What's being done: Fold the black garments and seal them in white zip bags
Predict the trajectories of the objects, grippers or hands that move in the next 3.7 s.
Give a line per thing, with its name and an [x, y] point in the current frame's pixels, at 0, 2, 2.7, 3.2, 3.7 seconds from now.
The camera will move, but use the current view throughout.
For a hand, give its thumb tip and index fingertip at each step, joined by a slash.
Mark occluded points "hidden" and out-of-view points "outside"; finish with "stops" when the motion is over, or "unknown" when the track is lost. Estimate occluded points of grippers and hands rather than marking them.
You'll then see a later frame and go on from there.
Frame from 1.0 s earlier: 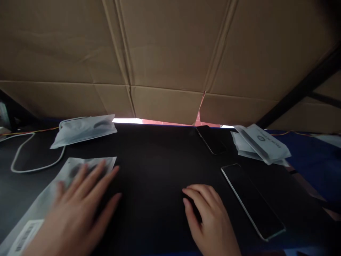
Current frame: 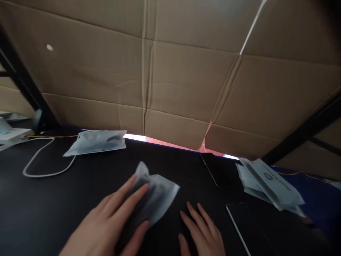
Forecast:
translucent white zip bag with barcode label: [147, 203] [151, 224] [168, 238] [158, 238] [77, 208]
black garment: hidden [164, 217] [175, 239] [164, 242] [190, 249]
left hand: [142, 217]/[147, 186] outside outside/[170, 213] outside/[167, 224] [98, 223]/[105, 185]

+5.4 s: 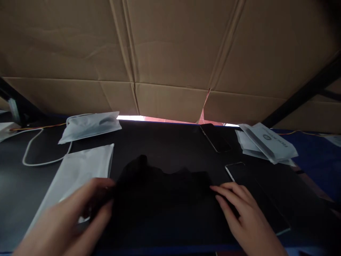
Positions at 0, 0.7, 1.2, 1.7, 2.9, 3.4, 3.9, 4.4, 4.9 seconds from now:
black garment: [160, 206] [155, 205] [160, 214] [167, 210] [169, 205] [167, 209] [162, 205] [150, 197] [155, 197]
right hand: [219, 196]/[210, 187] [224, 209]/[215, 215] [209, 201]/[192, 191] [201, 184]/[201, 157] [200, 159]/[195, 155] [221, 207]/[212, 194] [225, 236]/[218, 234] [187, 192]/[185, 170] [207, 194]/[206, 172]

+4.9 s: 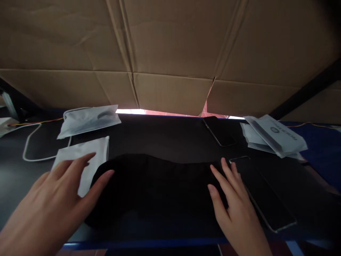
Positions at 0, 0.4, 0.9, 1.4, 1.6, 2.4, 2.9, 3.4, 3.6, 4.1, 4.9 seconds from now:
translucent white zip bag with barcode label: [80, 164] [80, 164] [80, 164] [80, 164] [80, 164] [80, 164] [80, 164] [82, 167] [97, 171] [152, 177] [153, 180]
black garment: [157, 192] [164, 193] [180, 194] [172, 194] [176, 195] [198, 194] [199, 196] [191, 195] [190, 194] [198, 181] [191, 193]
right hand: [210, 188]/[210, 166] [206, 191]/[205, 169] [213, 190]/[209, 167] [204, 192]/[199, 172] [215, 192]/[209, 169] [208, 195]/[202, 171] [210, 194]/[204, 171] [197, 225]/[188, 194] [188, 212]/[178, 191] [172, 196]/[163, 198] [201, 206]/[185, 193]

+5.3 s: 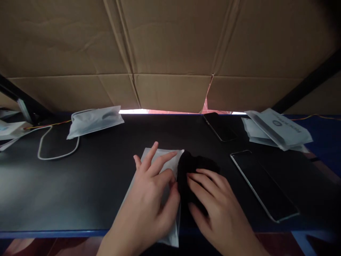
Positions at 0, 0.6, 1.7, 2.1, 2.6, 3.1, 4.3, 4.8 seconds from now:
translucent white zip bag with barcode label: [157, 188] [159, 188] [154, 194] [155, 196] [151, 185] [148, 184] [154, 195] [160, 205]
black garment: [194, 185] [198, 182] [181, 187] [175, 188] [175, 186] [170, 188] [164, 190] [166, 205]
left hand: [172, 184]/[176, 192] [174, 188]/[178, 201] [170, 216]/[166, 158] [172, 235]/[170, 159] [173, 207]/[172, 161] [160, 192]/[164, 159] [165, 186]/[166, 161] [175, 152]/[175, 159]
right hand: [200, 196]/[184, 180] [182, 195]/[168, 182] [180, 199]/[175, 179] [162, 211]/[150, 197] [170, 212]/[153, 201] [166, 202]/[148, 184] [195, 195]/[184, 179] [185, 179]/[182, 165]

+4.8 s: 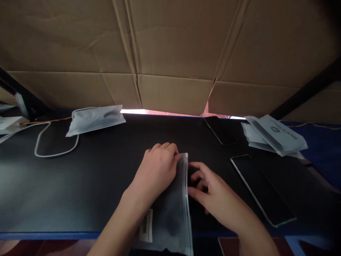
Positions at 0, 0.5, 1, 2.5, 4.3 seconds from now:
translucent white zip bag with barcode label: [166, 206] [167, 200] [176, 206] [162, 192] hidden
black garment: [168, 206] [168, 200] [178, 206] [162, 194] hidden
left hand: [178, 153]/[178, 160] [178, 151]/[180, 159] [188, 154]/[190, 164] [172, 138]/[171, 149] unknown
right hand: [188, 181]/[184, 166] [188, 185]/[183, 181] [195, 152]/[191, 161] [175, 217]/[183, 221] [195, 188]/[191, 168]

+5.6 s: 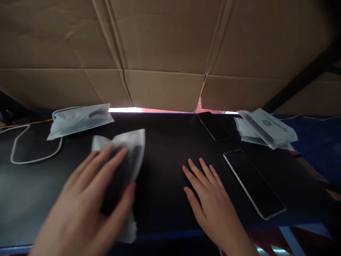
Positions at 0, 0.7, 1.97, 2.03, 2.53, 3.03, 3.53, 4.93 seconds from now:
translucent white zip bag with barcode label: [117, 178] [151, 178] [144, 186] [145, 189] [159, 196] [156, 198] [149, 196] [62, 192]
black garment: [118, 178] [154, 172] [150, 181] [152, 182] [165, 187] [162, 197] [166, 195] [173, 190]
left hand: [140, 184]/[140, 152] [168, 215]/[176, 182] [146, 225]/[169, 209] [146, 232]/[168, 212] [173, 244]/[188, 227] [168, 201]/[164, 167] [154, 196]/[153, 166] [146, 179]/[154, 162]
right hand: [187, 187]/[181, 168] [187, 192]/[177, 173] [172, 205]/[170, 213] [174, 196]/[173, 205] [197, 162]/[187, 156] [183, 205]/[170, 180] [174, 196]/[162, 198] [196, 184]/[190, 165]

